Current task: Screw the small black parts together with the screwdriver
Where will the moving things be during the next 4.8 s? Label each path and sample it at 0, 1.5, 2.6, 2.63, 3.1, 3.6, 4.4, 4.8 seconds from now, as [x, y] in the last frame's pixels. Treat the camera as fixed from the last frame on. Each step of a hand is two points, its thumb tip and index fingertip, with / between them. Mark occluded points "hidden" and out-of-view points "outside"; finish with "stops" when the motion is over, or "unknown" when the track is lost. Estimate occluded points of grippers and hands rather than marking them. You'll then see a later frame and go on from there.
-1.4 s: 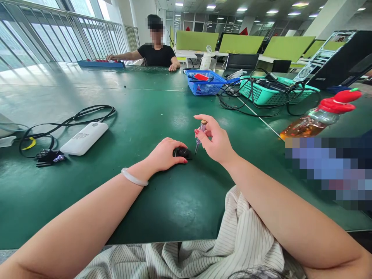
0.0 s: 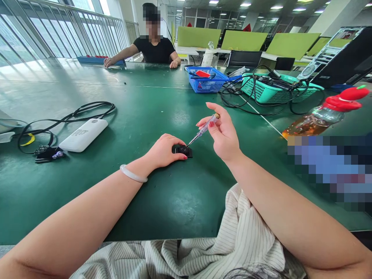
right hand: [209, 120]/[205, 105] [206, 115]/[211, 108] [206, 116]/[209, 108] [206, 116]/[209, 108] [208, 115]/[212, 114] [208, 116]/[209, 107] [208, 115]/[211, 113] [206, 116]/[209, 110]

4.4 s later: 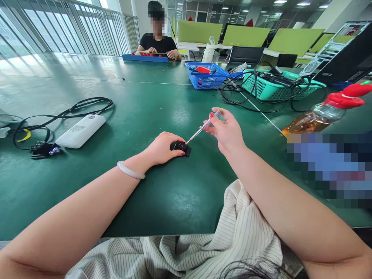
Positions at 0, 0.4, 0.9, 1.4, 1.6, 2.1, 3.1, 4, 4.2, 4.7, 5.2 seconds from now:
right hand: [207, 111]/[211, 110] [205, 112]/[208, 106] [207, 113]/[210, 115] [207, 121]/[207, 113] [205, 122]/[207, 111] [210, 119]/[211, 107] [205, 123]/[208, 115] [206, 118]/[211, 109] [207, 118]/[212, 110] [199, 115]/[203, 115] [203, 110]/[198, 132]

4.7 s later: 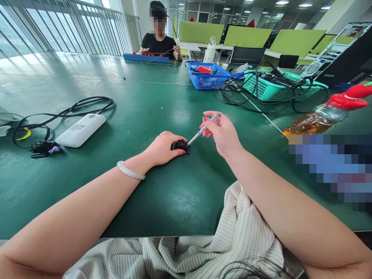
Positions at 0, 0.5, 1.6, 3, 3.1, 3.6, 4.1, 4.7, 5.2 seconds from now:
clear-handled screwdriver: [203, 129] [204, 130] [202, 140] [205, 136] [205, 133] [205, 128] [205, 128] [207, 127] [208, 127]
right hand: [200, 115]/[204, 115] [204, 110]/[198, 132] [188, 133]/[197, 149] [190, 125]/[197, 142] [190, 125]/[197, 140] [201, 112]/[199, 127] [202, 115]/[204, 122] [208, 113]/[207, 124] [210, 114]/[209, 123]

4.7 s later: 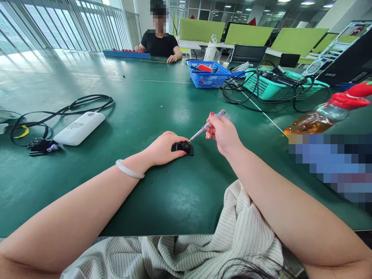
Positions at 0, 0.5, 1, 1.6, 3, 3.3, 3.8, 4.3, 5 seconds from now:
right hand: [208, 112]/[208, 122] [210, 113]/[209, 121] [210, 108]/[210, 120] [211, 108]/[209, 121] [210, 106]/[208, 99] [210, 106]/[209, 102] [210, 106]/[211, 103] [210, 108]/[213, 109] [215, 116]/[213, 114]

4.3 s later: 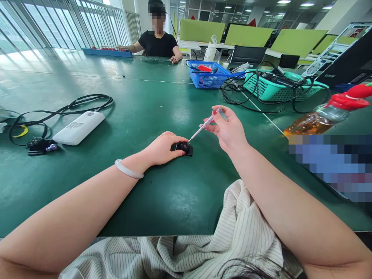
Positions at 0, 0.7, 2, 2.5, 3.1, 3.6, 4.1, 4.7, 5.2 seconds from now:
clear-handled screwdriver: [206, 124] [205, 126] [205, 128] [206, 127] [207, 132] [209, 137] stops
right hand: [210, 108]/[212, 109] [215, 116]/[213, 114] [208, 109]/[214, 115] [206, 107]/[209, 121] [203, 120]/[204, 131] [200, 124]/[208, 143] [201, 124]/[209, 144] [209, 115]/[211, 137] [209, 115]/[207, 138]

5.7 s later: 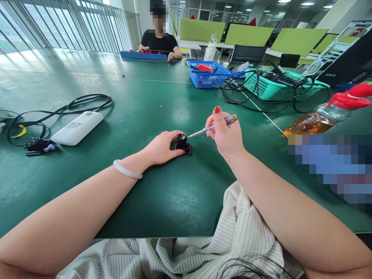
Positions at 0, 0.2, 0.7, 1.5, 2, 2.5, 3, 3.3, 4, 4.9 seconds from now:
clear-handled screwdriver: [212, 127] [213, 126] [208, 123] [205, 132] [198, 127] [198, 125] [196, 129] [204, 128] [195, 135] [199, 129]
right hand: [220, 104]/[208, 129] [221, 102]/[209, 127] [199, 112]/[202, 126] [190, 120]/[200, 137] [199, 115]/[197, 118] [197, 121]/[196, 109] [192, 127]/[192, 116] [199, 120]/[201, 111] [192, 132]/[191, 123] [201, 124]/[196, 111]

